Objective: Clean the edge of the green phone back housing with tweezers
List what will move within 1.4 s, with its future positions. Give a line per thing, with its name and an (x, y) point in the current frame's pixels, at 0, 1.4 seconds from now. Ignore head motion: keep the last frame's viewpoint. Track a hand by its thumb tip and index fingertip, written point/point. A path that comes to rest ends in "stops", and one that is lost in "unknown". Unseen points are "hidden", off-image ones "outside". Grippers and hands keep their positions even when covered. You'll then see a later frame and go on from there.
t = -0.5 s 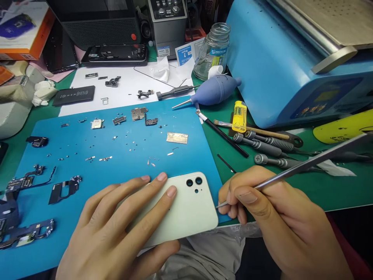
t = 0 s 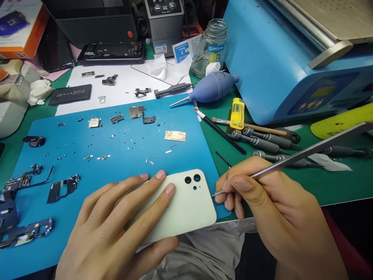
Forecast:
metal tweezers: (294, 159) (319, 167)
left hand: (157, 218)/(171, 187) (169, 225)/(168, 187)
right hand: (231, 171)/(223, 193) (259, 169)/(238, 188)

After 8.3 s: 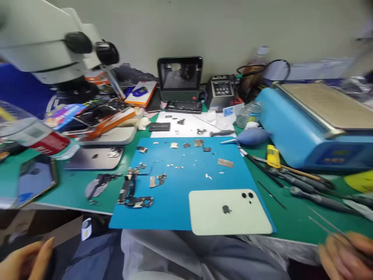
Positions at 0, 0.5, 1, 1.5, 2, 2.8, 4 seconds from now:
metal tweezers: hidden (364, 221) outside (343, 204) (338, 203) (337, 208) (338, 204)

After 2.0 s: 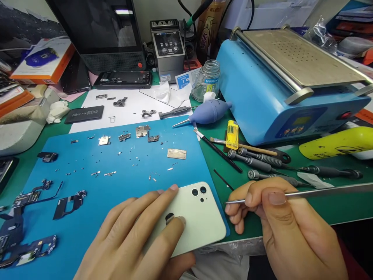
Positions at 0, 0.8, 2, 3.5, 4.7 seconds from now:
metal tweezers: (300, 194) (297, 200) (299, 194) (291, 191) (290, 192)
left hand: (180, 244)/(177, 217) (170, 233)/(186, 222) (172, 230)/(188, 220) (171, 229)/(188, 222) (185, 238)/(188, 222)
right hand: (263, 182)/(243, 205) (247, 189)/(233, 210) (245, 188)/(231, 212) (246, 191)/(233, 213) (241, 187)/(232, 210)

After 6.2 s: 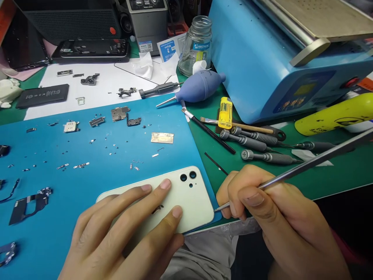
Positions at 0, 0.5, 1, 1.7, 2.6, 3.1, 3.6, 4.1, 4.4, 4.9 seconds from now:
metal tweezers: (296, 171) (293, 170) (289, 170) (290, 167) (280, 172) (280, 172) (278, 171) (285, 171) (286, 169) (280, 169)
right hand: (238, 183)/(238, 216) (234, 181)/(235, 215) (231, 181)/(233, 216) (233, 181)/(234, 218) (231, 183)/(232, 218) (234, 183)/(235, 220) (232, 182)/(234, 220) (234, 185)/(233, 220) (231, 185)/(232, 220) (232, 183)/(235, 220)

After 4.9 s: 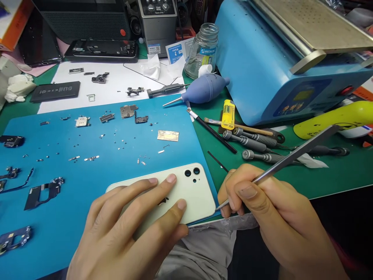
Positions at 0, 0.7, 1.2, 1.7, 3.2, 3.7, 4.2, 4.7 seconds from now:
metal tweezers: (278, 166) (274, 160) (273, 162) (278, 162) (282, 165) (279, 162) (285, 163) (282, 163)
right hand: (234, 177)/(236, 213) (234, 168)/(234, 205) (232, 177)/(235, 213) (233, 174)/(236, 211) (234, 180)/(234, 211) (234, 179)/(237, 211) (236, 177)/(239, 210) (233, 181)/(235, 213)

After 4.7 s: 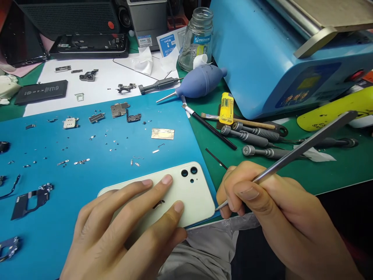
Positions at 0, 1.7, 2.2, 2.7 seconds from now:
right hand: (232, 181)/(236, 215) (231, 173)/(236, 210) (235, 182)/(239, 219) (234, 180)/(237, 213)

